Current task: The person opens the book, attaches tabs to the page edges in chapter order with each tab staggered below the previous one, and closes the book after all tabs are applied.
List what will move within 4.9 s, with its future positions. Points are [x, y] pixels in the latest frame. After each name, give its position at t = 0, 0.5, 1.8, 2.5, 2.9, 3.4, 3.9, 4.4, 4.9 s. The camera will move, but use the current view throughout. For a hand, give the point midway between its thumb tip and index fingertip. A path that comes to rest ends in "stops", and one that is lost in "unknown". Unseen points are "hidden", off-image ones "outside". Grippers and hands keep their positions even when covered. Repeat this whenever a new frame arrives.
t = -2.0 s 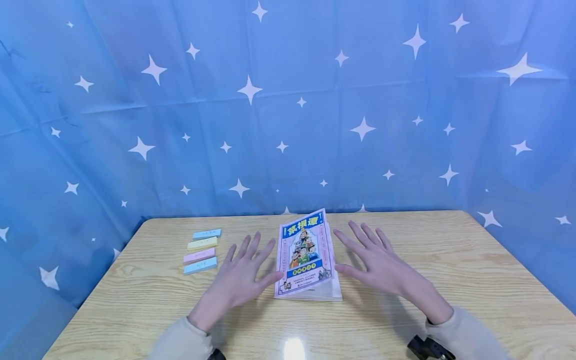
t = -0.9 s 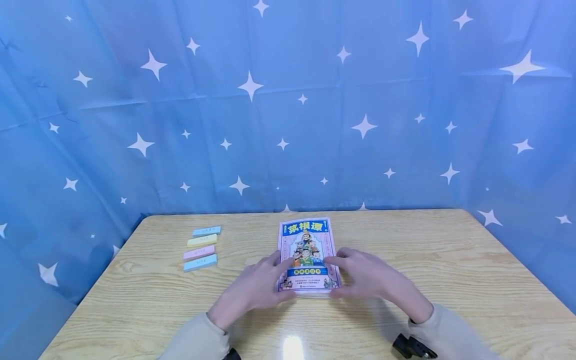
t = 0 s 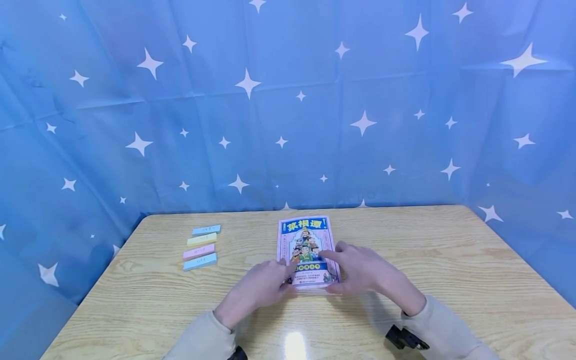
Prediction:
left hand: [305, 278] [302, 276] [299, 273] [298, 274] [297, 275] [294, 276] [299, 274] [309, 276] [308, 260]
right hand: [331, 273] [331, 268] [331, 260] [328, 250] [328, 250] [328, 244] [326, 252] [322, 240] [317, 236]

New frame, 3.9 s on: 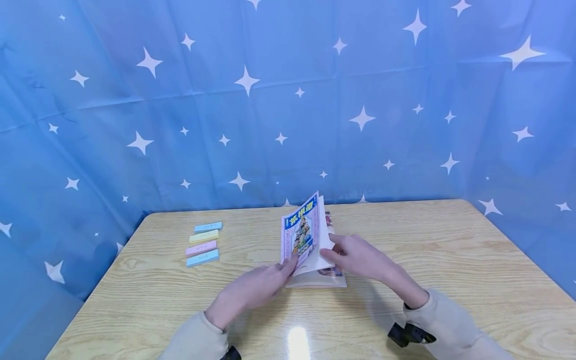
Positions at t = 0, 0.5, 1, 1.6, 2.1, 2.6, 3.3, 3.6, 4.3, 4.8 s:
illustrated paperback book: [309, 246] [309, 246] [310, 246] [308, 247] [299, 247] [294, 248] stops
left hand: [300, 269] [310, 271] [309, 256] [294, 224] [286, 228] [273, 239] [286, 270] unknown
right hand: [326, 247] [322, 236] [317, 232] [302, 248] [292, 264] [294, 278] [300, 286] [311, 275] [333, 268] [332, 269]

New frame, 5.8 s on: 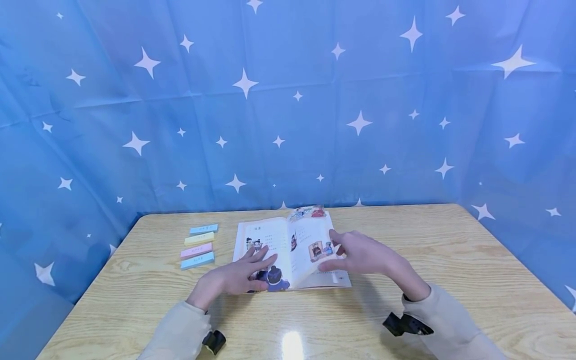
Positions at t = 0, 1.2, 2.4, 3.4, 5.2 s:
right hand: [330, 252] [299, 257] [297, 287] [296, 267] [294, 266]

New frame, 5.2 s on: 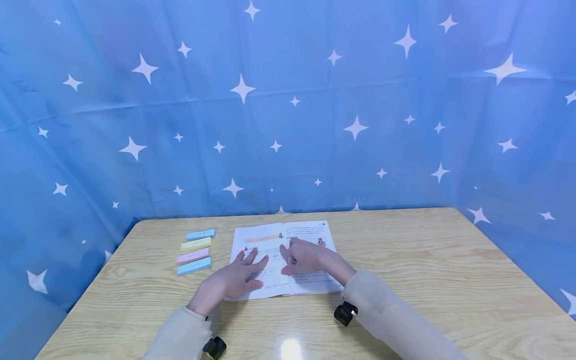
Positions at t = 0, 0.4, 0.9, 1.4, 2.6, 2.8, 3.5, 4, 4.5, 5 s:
blue sticky tab pad: [201, 234] [201, 234] [201, 234] [201, 234] [191, 233] [189, 231] [240, 204] [279, 222] [284, 233] [293, 234]
right hand: [292, 270] [296, 291] [300, 294] [303, 291] [303, 290] [302, 289] [304, 253] [308, 220] [308, 230] [337, 205]

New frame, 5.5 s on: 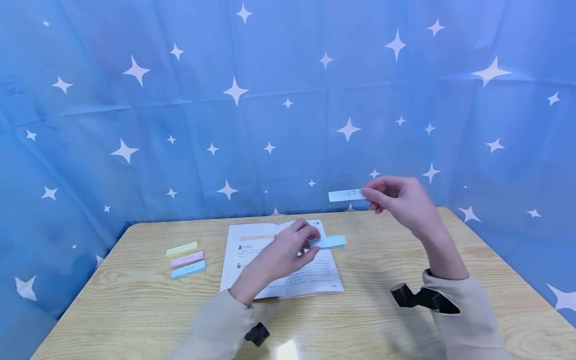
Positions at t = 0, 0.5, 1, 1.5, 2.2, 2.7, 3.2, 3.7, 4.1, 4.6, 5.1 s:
blue sticky tab pad: [327, 242] [374, 275] [402, 298] [388, 300] stops
single blue sticky tab: [347, 195] [385, 186] [379, 188] [366, 192] [330, 208] [330, 224] stops
left hand: [326, 247] [370, 271] [395, 296] [376, 282] [316, 245] [319, 241] [325, 241] [326, 241] [326, 240] [326, 240] [322, 246]
right hand: [370, 193] [408, 185] [402, 186] [388, 191] [349, 206] [346, 220] [345, 223] [345, 222] [332, 224] [335, 230] [330, 227]

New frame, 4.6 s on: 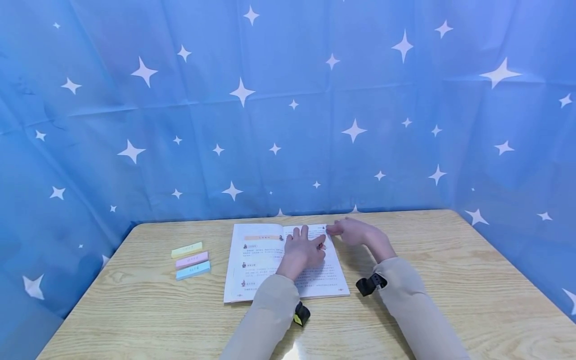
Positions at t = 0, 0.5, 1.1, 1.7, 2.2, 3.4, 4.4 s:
single blue sticky tab: [334, 230] [334, 230] [334, 231] [334, 231] [334, 231] [333, 237] [269, 193]
left hand: [331, 242] [327, 248] [307, 251] [278, 275] [270, 284] [269, 284] [277, 236]
right hand: [340, 232] [336, 229] [331, 251] [338, 281] [344, 288] [328, 277] [289, 267]

